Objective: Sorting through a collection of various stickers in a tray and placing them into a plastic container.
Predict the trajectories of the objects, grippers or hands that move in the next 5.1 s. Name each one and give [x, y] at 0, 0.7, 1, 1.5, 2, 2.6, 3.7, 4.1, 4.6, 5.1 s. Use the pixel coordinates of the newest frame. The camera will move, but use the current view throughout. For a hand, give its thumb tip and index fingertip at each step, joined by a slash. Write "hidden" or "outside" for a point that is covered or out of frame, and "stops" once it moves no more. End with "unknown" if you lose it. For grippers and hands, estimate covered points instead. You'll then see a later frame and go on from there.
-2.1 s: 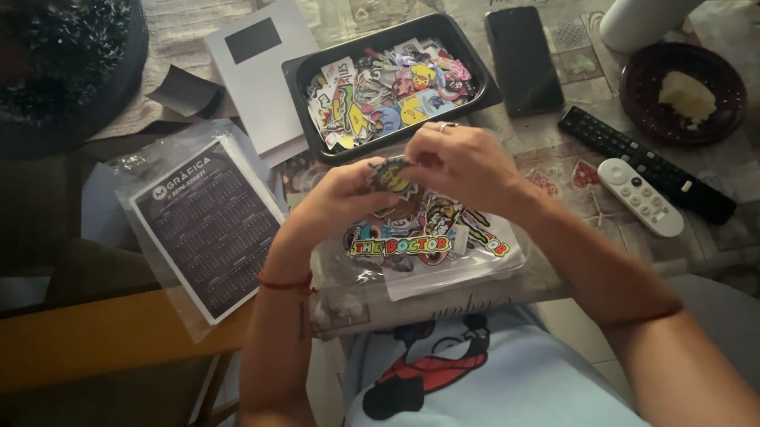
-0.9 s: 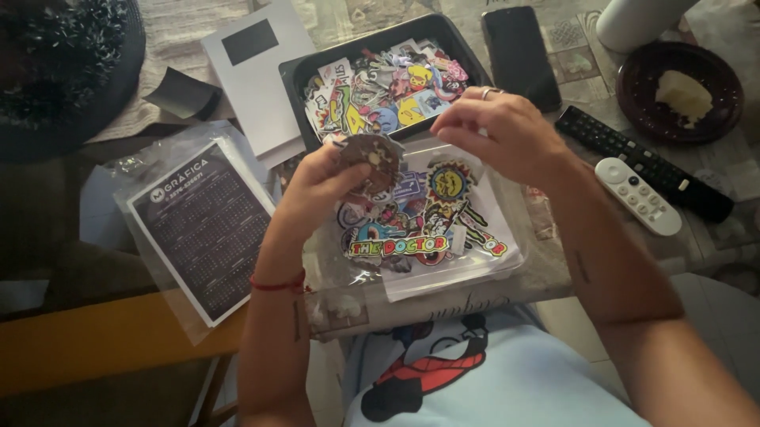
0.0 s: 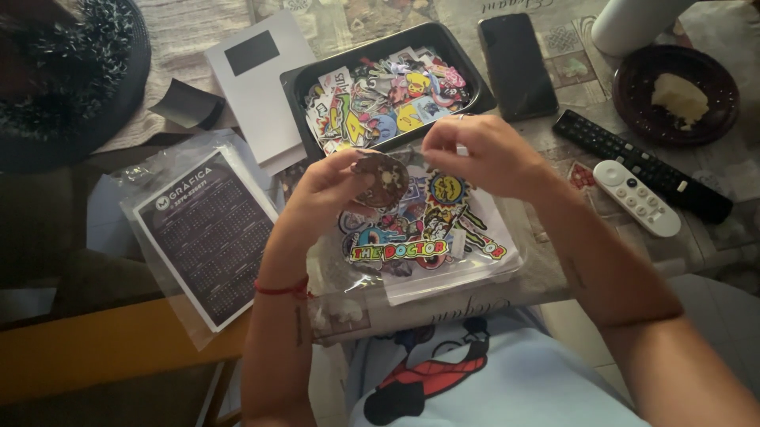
round brown skull sticker: [381, 179] [322, 146] [352, 152] [405, 157] [435, 146] [449, 201] stops
black Gas Monkey sticker: hidden hidden hidden [371, 171] [357, 188] [348, 214] stops
piece of bread: [679, 100] [679, 100] [679, 100] [679, 100] [679, 100] [679, 100] [666, 102] [667, 97] [668, 89] [670, 81]
left hand: [371, 177]/[381, 157] [313, 148]/[310, 127] [342, 156]/[344, 137] [369, 176]/[383, 159] [347, 185]/[355, 169] [341, 179]/[345, 159] [343, 176]/[334, 158] stops
right hand: [425, 159]/[426, 158] [452, 167]/[453, 162] [433, 172]/[440, 165] [419, 159]/[423, 147] [446, 140]/[440, 119] [447, 191]/[443, 166] [662, 99]/[671, 105] [674, 61]/[689, 67] [664, 101]/[659, 86] [663, 115]/[656, 96]

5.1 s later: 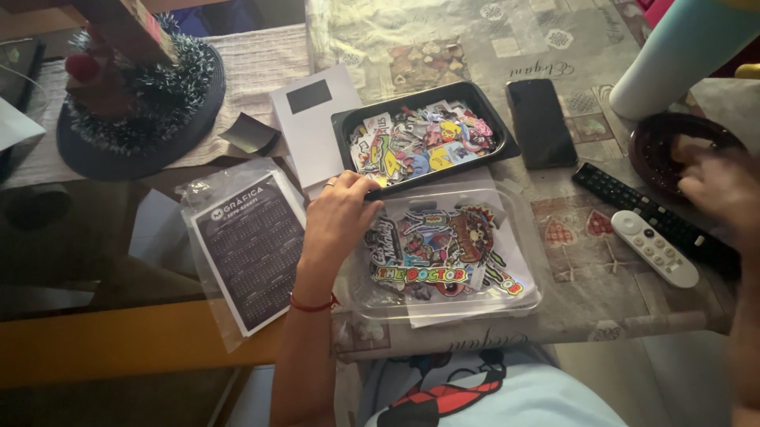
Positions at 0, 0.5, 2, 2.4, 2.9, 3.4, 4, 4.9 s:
left hand: [381, 205]/[376, 189] [381, 204]/[375, 189] [378, 188]/[373, 174] [349, 177]/[353, 165] [344, 179]/[350, 168] [350, 188]/[356, 176] stops
right hand: [684, 178]/[677, 161] [678, 162]/[703, 147] unknown

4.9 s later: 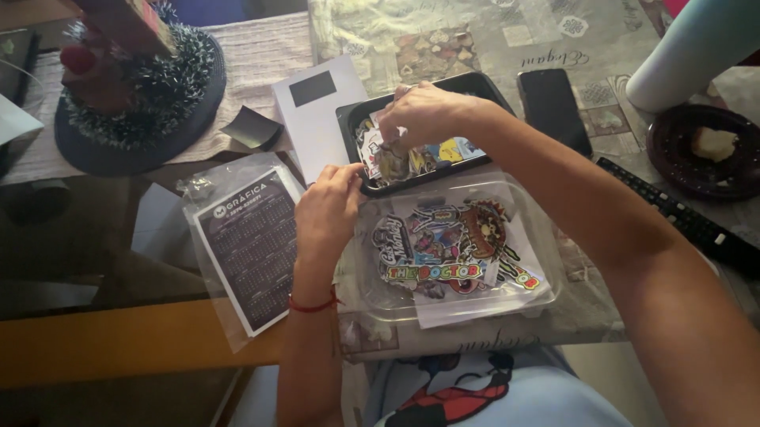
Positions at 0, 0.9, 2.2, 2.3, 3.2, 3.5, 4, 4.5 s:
bunch of assorted stickers: [393, 159] [402, 139] [419, 183] [416, 182] [375, 164] [377, 164] [377, 165] [416, 182]
white and yellow graphic sticker: hidden hidden [434, 198] [433, 195] [427, 241] [421, 266] stops
grey and white butterfly sticker: hidden hidden hidden hidden [390, 172] [392, 172] [392, 173] [428, 194]
narrow red and white sticker: hidden hidden [433, 161] [423, 161] [368, 132] [372, 132] [372, 133] [426, 163]
left hand: [359, 184]/[364, 169] [365, 166]/[371, 148] [422, 200]/[429, 194] [417, 192]/[423, 190] [370, 162]/[378, 166] [373, 167]/[379, 166] [373, 165]/[381, 163] [417, 192]/[425, 191]
right hand: [402, 150]/[393, 146] [415, 144]/[413, 136] [448, 188]/[452, 175] [455, 185]/[451, 173] [454, 222]/[441, 225] [445, 241]/[434, 248] [441, 243]/[413, 230] [445, 199]/[450, 176]

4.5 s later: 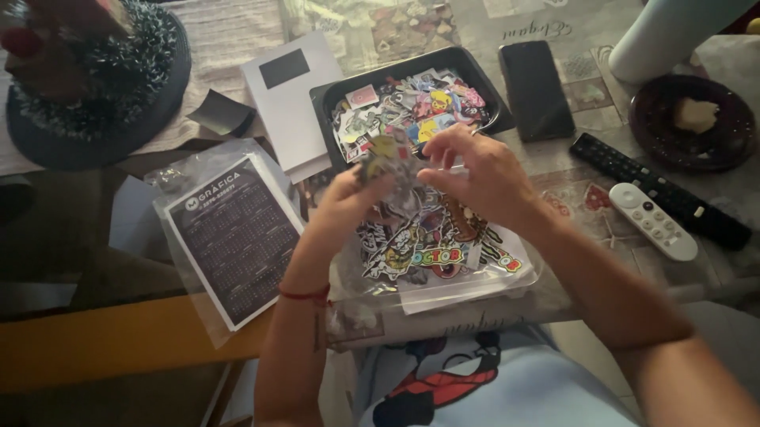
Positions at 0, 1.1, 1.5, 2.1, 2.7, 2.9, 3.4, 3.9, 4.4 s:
bunch of assorted stickers: [388, 166] [366, 153] [379, 158] [393, 164] [377, 158] [390, 164] [392, 164] [394, 167] [378, 173]
grey and white butterfly sticker: [403, 178] [434, 189] [437, 248] stops
black Gas Monkey sticker: hidden [390, 173] [408, 180] [424, 185] [456, 214] stops
black DC logo sticker: hidden hidden hidden hidden [398, 177] [411, 187] [423, 185] [422, 204] [519, 101]
narrow red and white sticker: [401, 145] [370, 130] [390, 142] [406, 146] [387, 137] [402, 148] [412, 145] [412, 155] [394, 156]
left hand: [393, 176]/[401, 174] [378, 172]/[379, 165] [393, 183]/[392, 172] [399, 182]/[400, 185] [379, 169]/[381, 174] [394, 180]/[394, 182] [397, 182]/[398, 186] [399, 187]/[398, 191] [385, 178]/[390, 169]
right hand: [423, 181]/[427, 157] [452, 181]/[437, 175] [442, 170]/[440, 163] [429, 181]/[434, 168] [441, 196]/[442, 191] [436, 175]/[438, 166] [431, 179]/[434, 176] [426, 189]/[428, 186] [533, 86]/[521, 79]

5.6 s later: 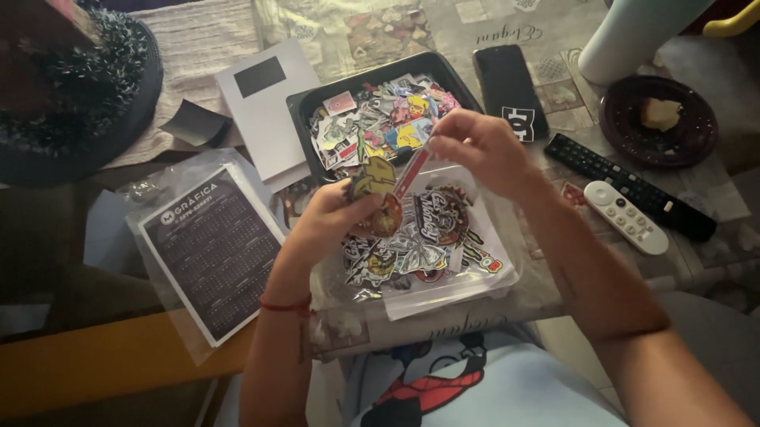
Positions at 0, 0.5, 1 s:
bunch of assorted stickers: [376, 193] [356, 177] [357, 178]
narrow red and white sticker: [411, 172] [418, 165] [441, 182]
left hand: [387, 196]/[385, 199] [364, 180]/[365, 178] [365, 179]/[368, 178]
right hand: [426, 148]/[427, 146] [449, 140]/[432, 138] [459, 151]/[439, 153]

